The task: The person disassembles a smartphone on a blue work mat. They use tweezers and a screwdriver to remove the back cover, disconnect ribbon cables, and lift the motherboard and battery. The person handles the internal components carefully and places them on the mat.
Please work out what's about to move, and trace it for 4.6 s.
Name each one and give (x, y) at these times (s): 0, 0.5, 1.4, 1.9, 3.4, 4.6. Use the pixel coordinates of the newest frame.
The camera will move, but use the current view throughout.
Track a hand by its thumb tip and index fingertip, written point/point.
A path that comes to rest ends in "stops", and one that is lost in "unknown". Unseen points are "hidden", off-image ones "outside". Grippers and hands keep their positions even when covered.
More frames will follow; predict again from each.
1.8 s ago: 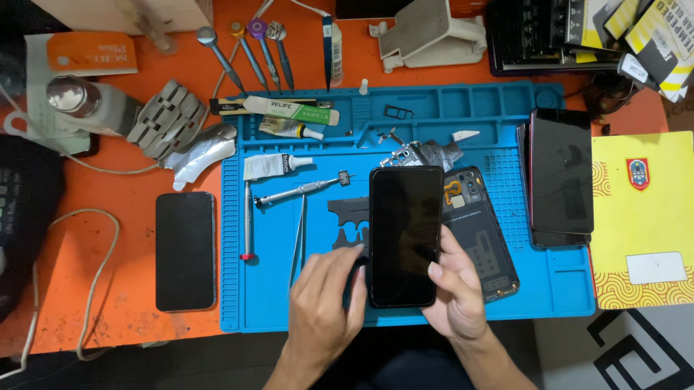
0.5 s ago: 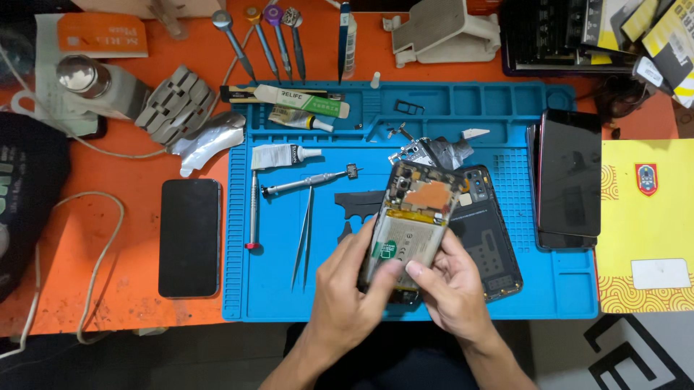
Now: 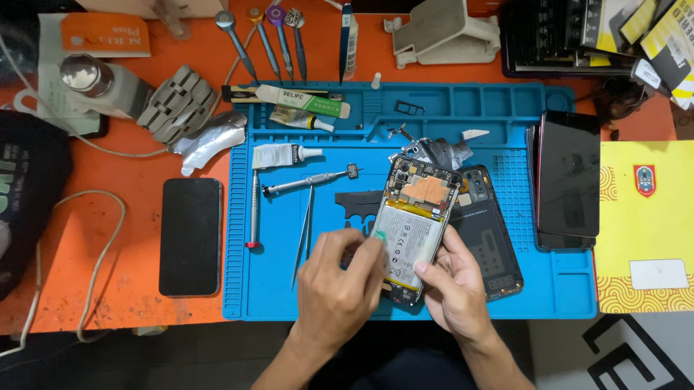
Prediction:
silver phone battery with green tab: (404, 248) (408, 248) (402, 249) (406, 253) (349, 228) (348, 228)
left hand: (386, 253)/(376, 253) (387, 255)/(371, 233) (376, 255)/(362, 260) (392, 282)/(371, 252) (345, 252)/(334, 230) (408, 278)/(380, 213)
right hand: (419, 268)/(420, 222) (414, 268)/(419, 224) (430, 259)/(419, 223) (433, 257)/(421, 223) (446, 267)/(436, 225) (427, 280)/(426, 224)

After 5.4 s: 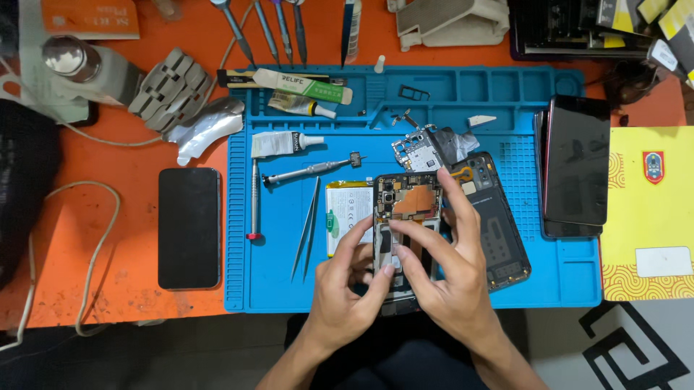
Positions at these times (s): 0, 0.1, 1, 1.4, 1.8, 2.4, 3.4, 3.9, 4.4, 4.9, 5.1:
left hand: (392, 273)/(375, 223) (393, 275)/(375, 223) (396, 279)/(376, 227) (396, 280)/(379, 228) (392, 278)/(373, 223) (393, 278)/(376, 223) (395, 280)/(378, 223) (389, 274)/(369, 220) (390, 274)/(371, 222) (387, 265)/(356, 215) (386, 247)/(388, 218)
right hand: (403, 252)/(393, 228) (403, 250)/(392, 228) (399, 245)/(397, 231) (397, 240)/(400, 237) (413, 234)/(408, 224) (407, 230)/(403, 223) (404, 237)/(409, 237) (429, 230)/(430, 218) (426, 227)/(429, 219) (418, 258)/(440, 202) (419, 257)/(439, 202)

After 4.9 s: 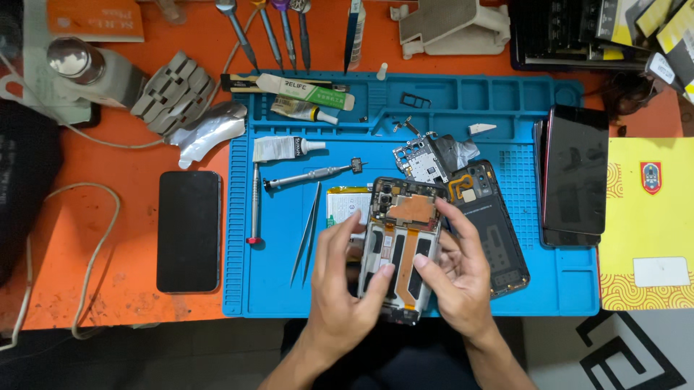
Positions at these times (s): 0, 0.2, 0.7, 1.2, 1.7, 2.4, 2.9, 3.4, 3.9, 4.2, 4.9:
opened smartphone body: (399, 250) (401, 256) (405, 253) (406, 254) (406, 255) (393, 265) (391, 267) (394, 266) (393, 265) (394, 264) (411, 266)
left hand: (388, 272)/(358, 222) (387, 254)/(390, 225) (403, 270)/(398, 239) (391, 267)/(390, 233) (386, 264)/(368, 227) (385, 272)/(368, 222) (375, 275)/(364, 226) (381, 274)/(369, 224) (379, 272)/(366, 222) (382, 275)/(361, 220) (311, 239)/(295, 236)
right hand: (419, 266)/(441, 209) (420, 264)/(440, 210) (423, 259)/(447, 202) (422, 260)/(452, 199) (424, 264)/(452, 201) (418, 265)/(444, 203) (428, 251)/(438, 219) (425, 246)/(427, 221) (422, 256)/(423, 237) (407, 273)/(433, 203) (426, 264)/(442, 204)

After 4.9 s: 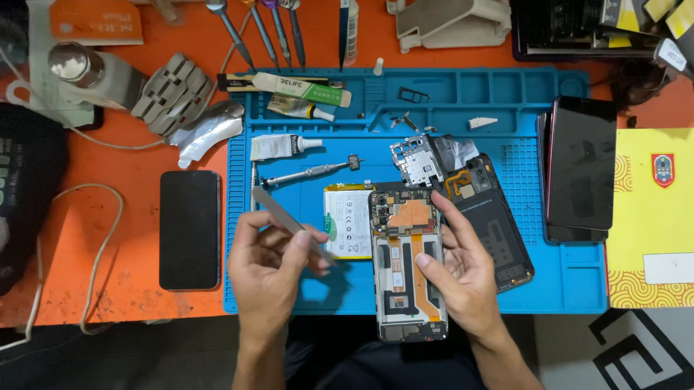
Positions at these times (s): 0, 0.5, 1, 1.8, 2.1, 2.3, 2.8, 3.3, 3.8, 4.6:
metal tweezers: (293, 226) (340, 261) (346, 261) (346, 255) (363, 246) stops
left hand: (305, 239)/(289, 235) (366, 263)/(356, 252) (376, 266)/(363, 252) (357, 273)/(338, 263) (345, 259)/(358, 240) (348, 257)/(358, 236) (348, 250)/(355, 238) (346, 250)/(352, 240) (345, 249)/(345, 242) (350, 250)/(339, 252)

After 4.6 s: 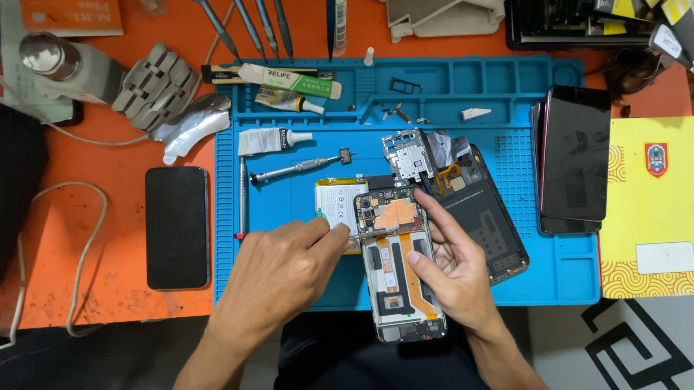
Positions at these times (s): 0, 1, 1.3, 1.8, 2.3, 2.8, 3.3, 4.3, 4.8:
metal tweezers: (359, 238) (366, 251) (314, 239) (299, 274) (326, 267) (309, 289) (316, 300) (303, 281) (303, 281)
silver screwdriver with black cap: (295, 168) (295, 168) (295, 168) (295, 168) (295, 168) (295, 168) (295, 168) (290, 170) (301, 215)
left hand: (342, 246)/(331, 248) (345, 260)/(361, 246) (311, 260)/(310, 245) (323, 272)/(330, 244) (343, 244)/(338, 218) (333, 277)/(336, 250) (346, 289)/(351, 268) (276, 175)/(272, 188) (290, 220)/(272, 214)
right hand: (411, 260)/(422, 198) (411, 259)/(418, 209) (413, 260)/(409, 238) (415, 259)/(413, 246) (413, 258)/(417, 223) (415, 260)/(418, 245) (414, 259)/(418, 244) (412, 259)/(413, 236) (409, 258)/(407, 225)

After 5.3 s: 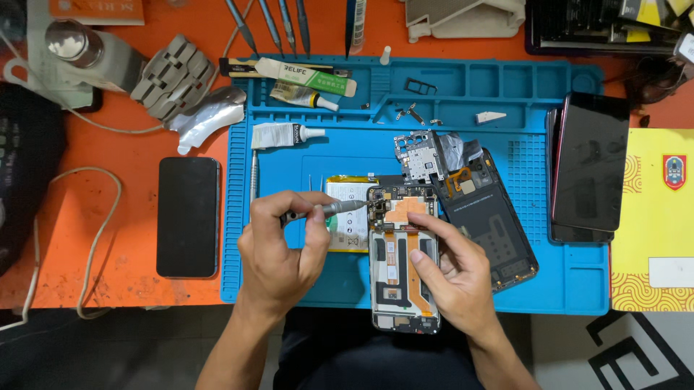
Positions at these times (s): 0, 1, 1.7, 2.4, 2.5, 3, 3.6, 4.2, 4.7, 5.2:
opened smartphone body: (403, 259) (401, 258) (400, 259) (399, 257) (398, 256) (398, 256) (395, 252) (396, 250) stops
silver screwdriver with black cap: (323, 210) (340, 214) (370, 190) (362, 187) (352, 185) (354, 189) (338, 179) (364, 194) (370, 196) (370, 197)
left hand: (318, 218)/(305, 213) (343, 224)/(343, 208) (395, 191)/(363, 184) (381, 201)/(373, 167) (370, 206)/(361, 177) (370, 209)/(371, 167) (364, 179)/(325, 159) (390, 201)/(355, 172) (397, 212)/(365, 178) (395, 213)/(364, 178)
right hand: (413, 259)/(413, 224) (411, 258)/(409, 223) (408, 255)/(406, 219) (407, 255)/(405, 218) (408, 255)/(404, 217) (408, 253)/(406, 219) (414, 253)/(415, 241) (414, 250)/(416, 249) stops

